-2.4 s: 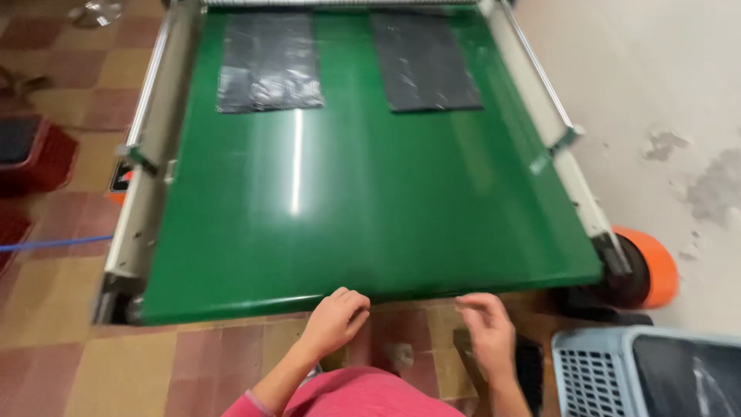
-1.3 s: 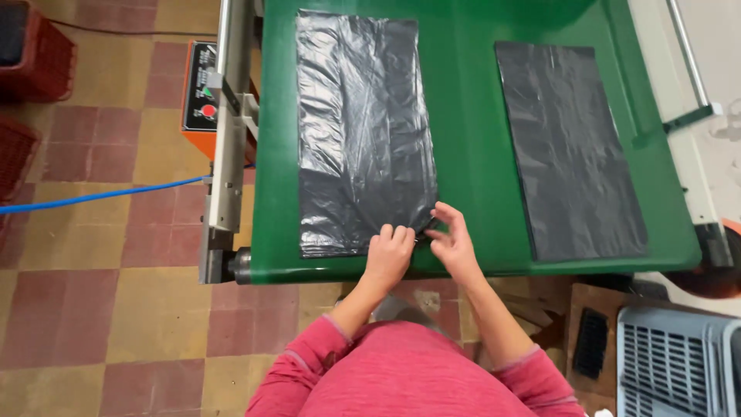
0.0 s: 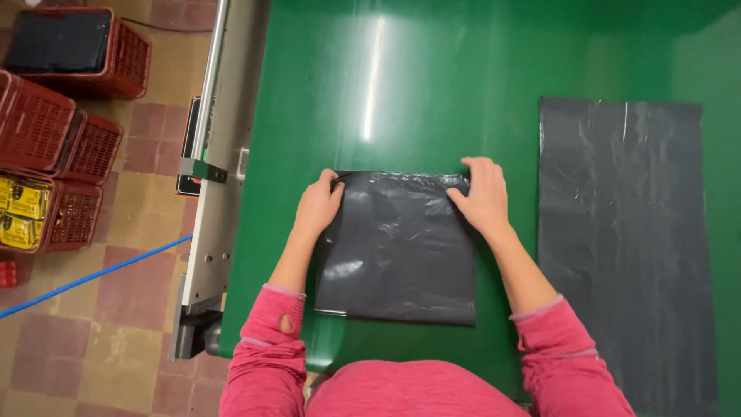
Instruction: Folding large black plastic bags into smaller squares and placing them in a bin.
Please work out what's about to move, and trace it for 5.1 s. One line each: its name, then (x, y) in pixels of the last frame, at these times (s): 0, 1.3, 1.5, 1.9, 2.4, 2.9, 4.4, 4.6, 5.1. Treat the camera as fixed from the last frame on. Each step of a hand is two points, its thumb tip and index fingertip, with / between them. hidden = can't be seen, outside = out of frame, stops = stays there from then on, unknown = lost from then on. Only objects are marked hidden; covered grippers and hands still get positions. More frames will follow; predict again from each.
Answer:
black plastic bag: (396, 247) (408, 289) (424, 276) (416, 281) (419, 274) stops
black plastic bag: (625, 249) (625, 249) (625, 249) (625, 249) (617, 255) (593, 268) (619, 296) (623, 287) (659, 309)
left hand: (344, 184)/(336, 180) (391, 282)/(388, 292) (401, 252)/(389, 256) (479, 344)/(483, 314) (537, 380)/(546, 367) (554, 237)/(539, 234) (580, 311)/(563, 301) (592, 237)/(570, 253) (640, 282)/(631, 273)
right hand: (451, 189)/(466, 161) (395, 329)/(396, 317) (436, 303)/(432, 290) (503, 409)/(528, 377) (591, 394)/(611, 367) (696, 273)/(705, 263) (556, 332)/(554, 317) (616, 321)/(618, 299) (632, 317)/(635, 302)

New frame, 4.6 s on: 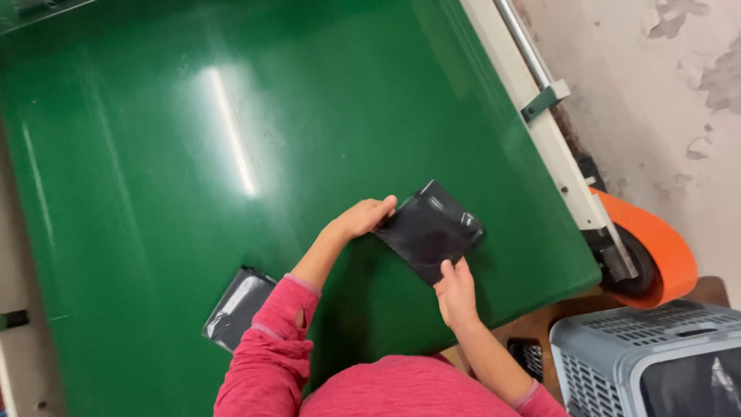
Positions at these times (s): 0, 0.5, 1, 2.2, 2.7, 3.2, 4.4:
black plastic bag: (240, 308) (240, 308) (259, 322) outside outside hidden hidden
black plastic bag: (430, 231) (440, 242) (251, 323) outside outside outside hidden
black plastic bag: hidden hidden hidden hidden hidden (88, 153) (136, 324)
left hand: (393, 200)/(391, 220) (423, 224)/(414, 219) (234, 306)/(215, 303) unknown
right hand: (444, 260)/(441, 240) (451, 250)/(451, 236) (285, 323)/(292, 299) outside outside unknown

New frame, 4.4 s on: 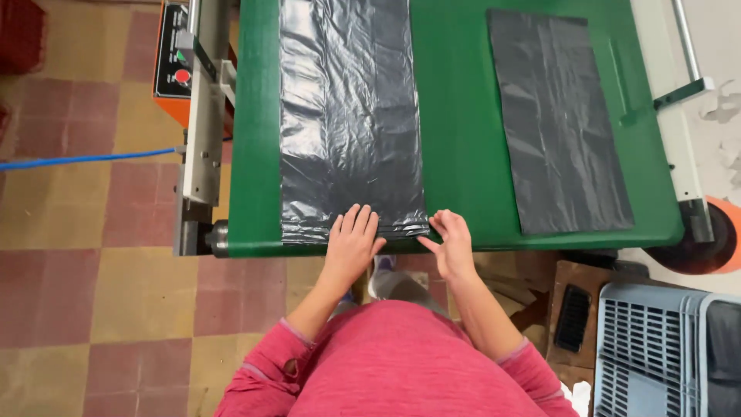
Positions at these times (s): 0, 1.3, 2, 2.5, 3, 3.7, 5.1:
black plastic bag: (351, 116) (389, 113) (381, 100) (374, 119) (384, 129) (406, 138) (399, 131)
black plastic bag: (556, 122) (556, 122) (556, 122) (556, 122) (556, 122) (556, 122) (511, 134)
left hand: (382, 242)/(373, 213) (356, 196)/(355, 186) (351, 63)/(338, 46) (285, 108)/(311, 111) (348, 185)/(344, 182) (389, 119)/(369, 115) (466, 83)/(454, 86)
right hand: (448, 214)/(444, 214) (481, 181)/(486, 155) (395, 63)/(396, 47) (420, 151)/(416, 141) (365, 189)/(358, 163) (437, 188)/(436, 178) (540, 82)/(544, 69)

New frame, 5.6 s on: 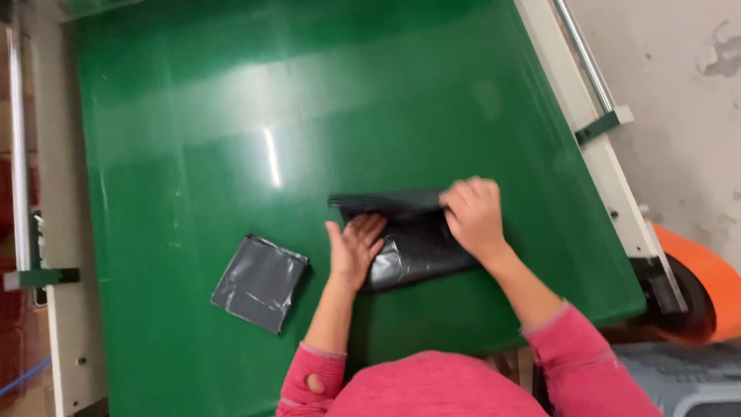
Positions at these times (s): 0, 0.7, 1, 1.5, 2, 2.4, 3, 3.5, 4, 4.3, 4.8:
black plastic bag: (261, 283) (261, 283) (261, 283) (261, 283) (275, 279) (269, 291) outside outside hidden hidden hidden
black plastic bag: (411, 237) (437, 254) (447, 247) (456, 241) (302, 254) (288, 276) (536, 413) outside hidden hidden hidden
black plastic bag: hidden hidden hidden hidden hidden hidden hidden hidden (172, 91) (172, 91) (230, 223)
left hand: (332, 221)/(369, 212) (419, 297)/(414, 297) (421, 228)/(410, 238) (402, 267)/(395, 262) (254, 260)/(239, 251) (262, 273)/(255, 261) (404, 385)/(405, 372) (419, 381)/(420, 371) outside outside outside/(231, 389)
right hand: (447, 206)/(444, 199) (421, 315)/(412, 296) (470, 268)/(460, 259) (454, 269)/(454, 249) (294, 276)/(303, 256) (277, 296)/(295, 252) outside outside outside (373, 402)/(371, 386) (330, 366)/(332, 349)

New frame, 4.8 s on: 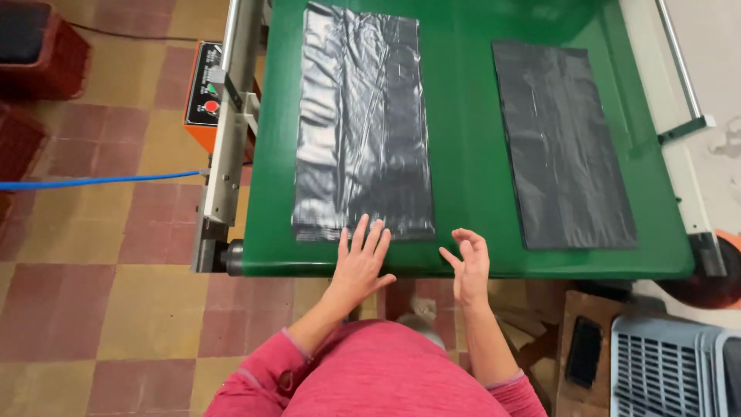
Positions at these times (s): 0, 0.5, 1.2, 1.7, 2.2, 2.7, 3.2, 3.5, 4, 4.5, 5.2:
black plastic bag: (362, 125) (366, 151) (390, 183) (383, 166) (388, 165) (393, 180) (403, 195) (405, 194) (404, 183) stops
black plastic bag: (559, 145) (559, 145) (559, 145) (559, 145) (559, 145) (559, 145) (559, 145) (559, 145) (559, 145) (560, 175) (509, 169)
left hand: (393, 276)/(385, 233) (396, 268)/(395, 240) (336, 283)/(340, 276) (351, 98)/(343, 95) (346, 125)/(355, 133) (349, 192)/(330, 166) (383, 201)/(375, 212) (385, 173)/(370, 180) (516, 267)/(533, 234) (551, 241)/(549, 234) (496, 111)/(480, 108)
right hand: (466, 241)/(463, 233) (447, 243)/(448, 225) (457, 265)/(457, 257) (438, 109)/(441, 97) (423, 116)/(423, 105) (437, 200)/(433, 191) (387, 235)/(385, 224) (420, 211)/(416, 208) (544, 275)/(557, 237) (643, 260)/(638, 249) (559, 115)/(567, 99)

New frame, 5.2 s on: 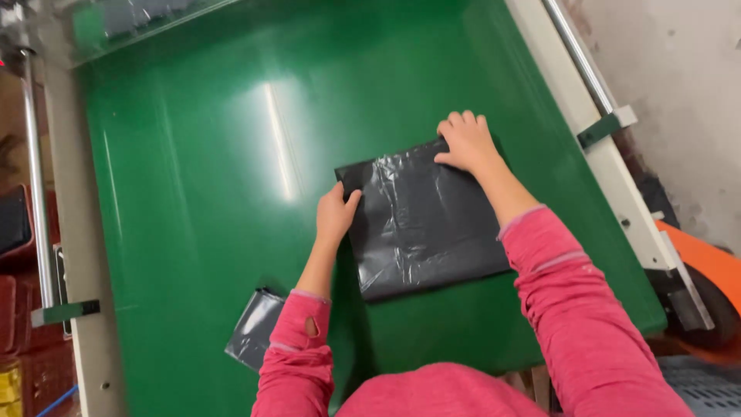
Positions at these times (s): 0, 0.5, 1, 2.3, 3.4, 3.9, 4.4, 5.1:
black plastic bag: (255, 328) (255, 328) (255, 328) (255, 328) (321, 363) outside hidden hidden
black plastic bag: (423, 220) (413, 242) (422, 251) (383, 283) (327, 319) outside hidden hidden
left hand: (357, 191)/(343, 189) (337, 235)/(372, 228) (380, 315)/(375, 295) (310, 346)/(296, 339) (323, 366)/(319, 347) (393, 369)/(390, 359) outside outside
right hand: (438, 160)/(441, 136) (440, 212)/(436, 199) (444, 299)/(434, 279) (367, 323)/(369, 294) (334, 388)/(344, 354) outside unknown

